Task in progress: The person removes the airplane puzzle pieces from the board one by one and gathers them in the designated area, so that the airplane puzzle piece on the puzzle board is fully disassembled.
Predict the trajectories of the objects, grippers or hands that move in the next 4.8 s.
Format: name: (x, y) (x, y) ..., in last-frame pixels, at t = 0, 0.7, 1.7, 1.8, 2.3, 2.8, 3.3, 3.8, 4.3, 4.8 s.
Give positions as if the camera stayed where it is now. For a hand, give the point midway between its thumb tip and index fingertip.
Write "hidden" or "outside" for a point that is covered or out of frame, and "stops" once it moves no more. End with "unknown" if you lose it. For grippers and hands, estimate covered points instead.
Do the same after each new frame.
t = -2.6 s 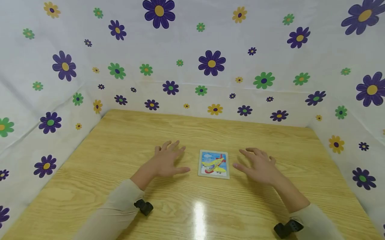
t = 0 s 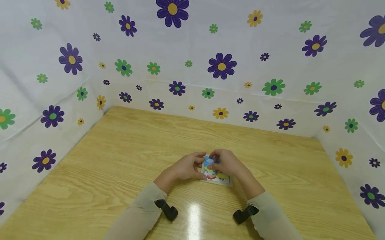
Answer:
blue sky corner puzzle piece with cloud: (209, 161) (210, 161) (210, 159) (210, 160) (217, 159) (235, 160) (238, 161) (238, 162) hidden hidden
right hand: (209, 161) (209, 161) (211, 159) (211, 158) (218, 155) (235, 157) (237, 159) (237, 159) (225, 157) (212, 159)

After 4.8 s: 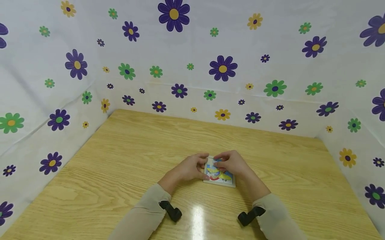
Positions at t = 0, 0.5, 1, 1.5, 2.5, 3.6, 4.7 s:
blue sky edge puzzle piece: (219, 161) (220, 162) (220, 162) (227, 160) (254, 163) (253, 164) hidden
right hand: (214, 160) (215, 161) (220, 158) (229, 156) (253, 160) (252, 161) (225, 159)

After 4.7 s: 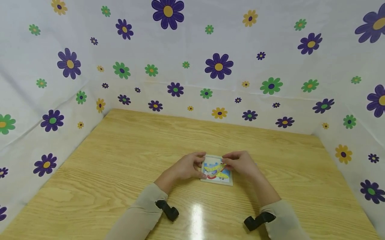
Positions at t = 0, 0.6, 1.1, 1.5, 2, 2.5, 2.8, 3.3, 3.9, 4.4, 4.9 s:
puzzle piece with red airplane tail: (224, 162) (225, 162) (227, 162) (230, 160) (240, 162) (251, 161) (255, 161) (266, 161) (265, 164) (263, 165) hidden
right hand: (222, 158) (221, 163) (221, 161) (226, 158) (238, 155) (250, 156) (255, 156) (264, 158) (264, 164) (262, 158) (251, 155)

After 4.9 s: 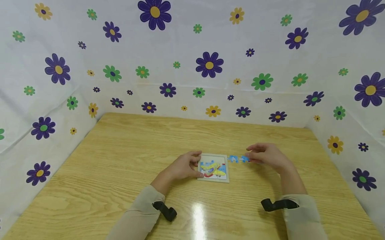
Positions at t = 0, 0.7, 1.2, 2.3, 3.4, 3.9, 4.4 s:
blue and yellow airplane nose puzzle piece: (205, 167) (205, 167) (205, 167) (205, 166) (218, 164) (230, 162) (234, 165)
right hand: (246, 151) (225, 154) (212, 160) (208, 162) (222, 162) (233, 160) (235, 164)

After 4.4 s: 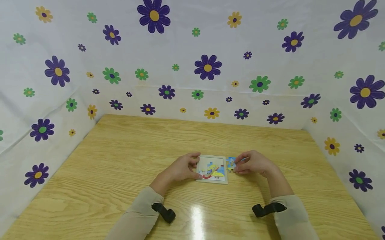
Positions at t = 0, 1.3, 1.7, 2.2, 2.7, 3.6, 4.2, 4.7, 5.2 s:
yellow airplane body puzzle piece: (212, 168) (212, 168) (211, 168) (213, 165) (218, 168) (236, 167) (244, 168) stops
right hand: (233, 165) (219, 162) (212, 165) (213, 163) (218, 163) (237, 165) (245, 166) stops

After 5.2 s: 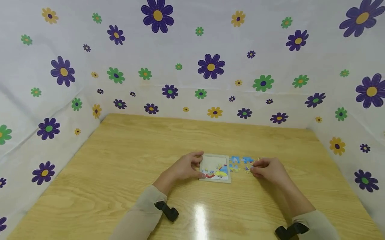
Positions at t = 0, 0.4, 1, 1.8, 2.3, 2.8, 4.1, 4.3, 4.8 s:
blue puzzle piece with yellow patch: (223, 169) (223, 169) (223, 169) (224, 169) (224, 168) (240, 162) (264, 169) stops
right hand: (250, 167) (250, 165) (231, 163) (225, 164) (227, 164) (242, 158) (264, 167) stops

